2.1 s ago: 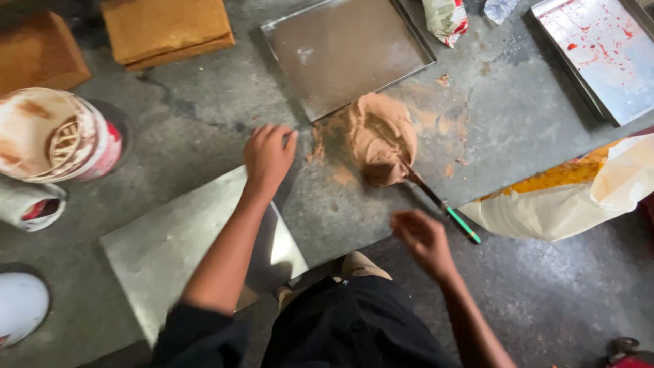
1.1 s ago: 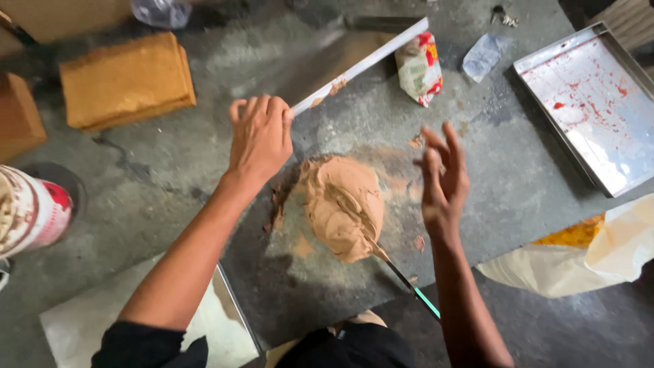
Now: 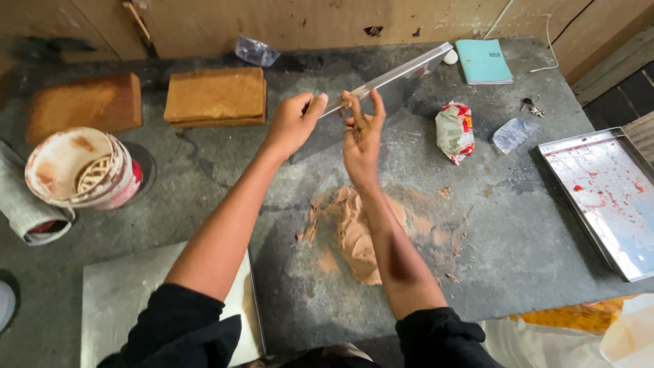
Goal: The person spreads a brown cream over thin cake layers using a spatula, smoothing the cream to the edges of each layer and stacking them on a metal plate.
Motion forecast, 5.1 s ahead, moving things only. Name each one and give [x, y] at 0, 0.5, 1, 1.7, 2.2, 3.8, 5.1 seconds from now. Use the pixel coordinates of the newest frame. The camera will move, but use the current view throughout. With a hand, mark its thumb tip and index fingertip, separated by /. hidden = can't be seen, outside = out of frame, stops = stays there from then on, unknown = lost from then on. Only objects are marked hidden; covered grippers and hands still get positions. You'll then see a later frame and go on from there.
shallow dark metal baking tray: [373, 90] [366, 116] [359, 138] [383, 108] [382, 100] [338, 169] [338, 169]
flat rectangular metal plate: [158, 312] [158, 312] [158, 312] [158, 312] [158, 312] [158, 312] [146, 330]
right hand: [347, 129]/[369, 91] [339, 278]/[374, 242] [327, 349]/[343, 303] [368, 129]/[412, 94] [372, 129]/[416, 94] [327, 340]/[346, 297] [267, 343]/[268, 318]

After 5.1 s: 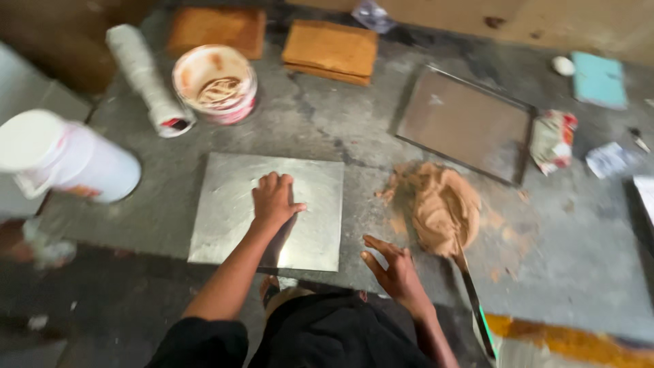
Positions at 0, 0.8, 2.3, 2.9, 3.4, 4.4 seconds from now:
flat rectangular metal plate: [268, 212] [267, 197] stops
thin golden cake layer: [330, 48] [330, 48] [298, 160] [301, 178] [301, 200] [299, 199]
left hand: [306, 207]/[291, 183] [301, 74]/[284, 63] [279, 185]/[276, 177] [272, 196]/[259, 194] [287, 225]/[276, 216] [282, 230]/[262, 198]
right hand: [365, 258]/[367, 238] [363, 234]/[366, 219] [405, 251]/[404, 243] [371, 239]/[371, 232] [339, 233]/[339, 223] [301, 217]/[307, 194]

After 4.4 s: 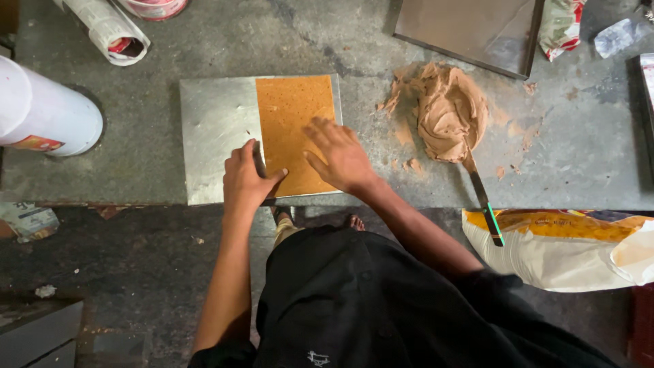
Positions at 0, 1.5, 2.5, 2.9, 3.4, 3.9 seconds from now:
flat rectangular metal plate: [262, 139] [249, 166] [229, 108] [225, 104] [229, 91] [229, 91]
thin golden cake layer: [298, 135] [276, 147] [251, 128] [243, 130] [245, 130] [244, 117]
left hand: [285, 172]/[253, 140] [262, 210]/[227, 215] [213, 158]/[188, 152] [210, 166]/[188, 153] [214, 168]/[194, 157] [251, 136]/[221, 109]
right hand: [306, 155]/[307, 127] [316, 127]/[317, 106] [311, 122]/[314, 111] [300, 124]/[306, 111] [300, 126]/[304, 111] [354, 134]/[358, 112]

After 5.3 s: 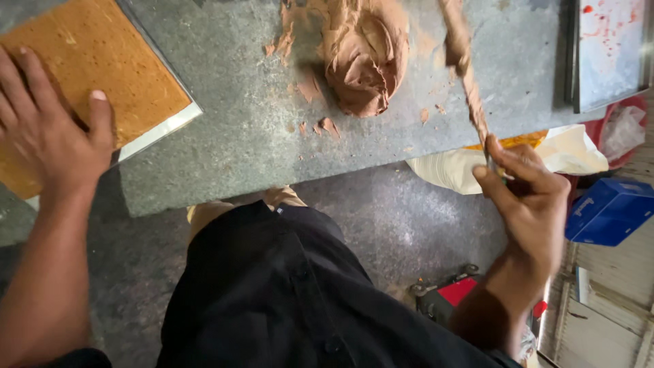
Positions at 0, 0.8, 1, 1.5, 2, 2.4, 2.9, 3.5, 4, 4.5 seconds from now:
long spatula with green and black handle: [478, 118] [334, 163] [379, 129] [329, 132] [363, 126] [316, 119] [374, 108] [346, 120] [307, 136] [234, 135]
left hand: [89, 112]/[25, 64] [104, 78]/[44, 32] [98, 77]/[37, 31] [94, 78]/[32, 35] [85, 79]/[21, 34] [81, 79]/[21, 35] [72, 73]/[6, 29] [67, 71]/[2, 24] [69, 71]/outside [34, 110]/outside
right hand: [472, 177]/[484, 146] [340, 181]/[344, 173] [375, 145]/[378, 137] [339, 149]/[344, 142] [356, 138]/[361, 130] [322, 137]/[324, 128] [377, 132]/[376, 112] [347, 148]/[350, 123] [313, 170]/[323, 147] [265, 162]/[266, 133]

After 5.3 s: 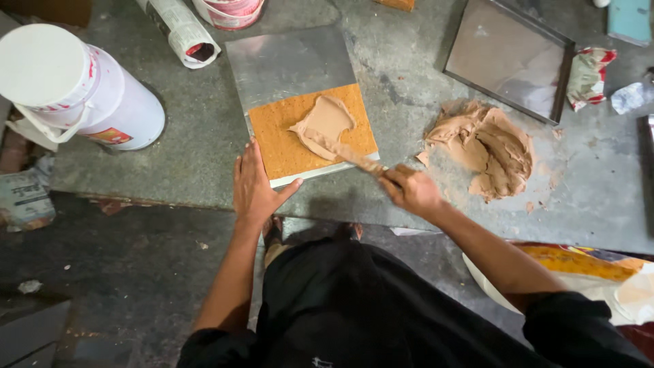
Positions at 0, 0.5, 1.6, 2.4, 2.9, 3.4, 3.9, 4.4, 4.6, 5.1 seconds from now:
long spatula with green and black handle: [370, 167] [364, 163] [338, 166] [336, 160] [352, 159] [384, 148] [375, 165] [354, 193] [332, 179] [360, 186]
left hand: [301, 181]/[252, 140] [302, 182]/[256, 140] [298, 183]/[256, 144] [298, 182]/[256, 143] [303, 183]/[261, 144] [306, 186]/[266, 146] [307, 185]/[266, 146] [307, 186]/[262, 145] [297, 191]/[252, 142] [248, 168]/[228, 150]
right hand: [383, 181]/[379, 174] [369, 171]/[368, 169] [341, 186]/[343, 176] [333, 174]/[337, 169] [352, 175]/[352, 171] [383, 165]/[386, 157] [377, 181]/[380, 177] [354, 216]/[358, 213] [333, 192]/[338, 189] [357, 203]/[362, 196]

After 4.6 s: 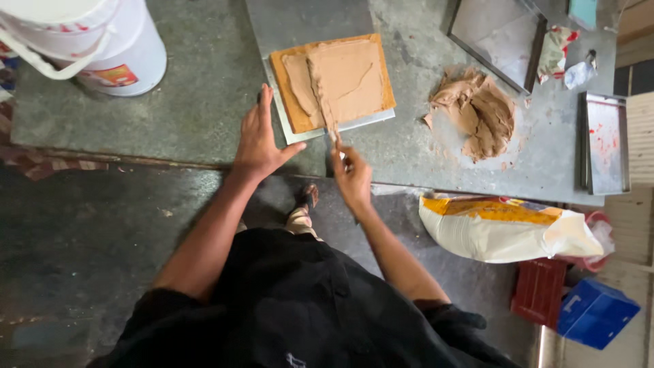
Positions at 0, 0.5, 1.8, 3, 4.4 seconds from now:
long spatula with green and black handle: [335, 138] [364, 146] [321, 122] [300, 132] [354, 139]
left hand: [305, 146]/[261, 87] [251, 117]/[233, 93] [236, 116]/[230, 90] [234, 119]/[229, 98] [281, 122]/[274, 103]
right hand: [336, 151]/[339, 148] [360, 162]/[364, 157] [322, 144]/[325, 132] [306, 147]/[311, 145] [360, 154]/[359, 149]

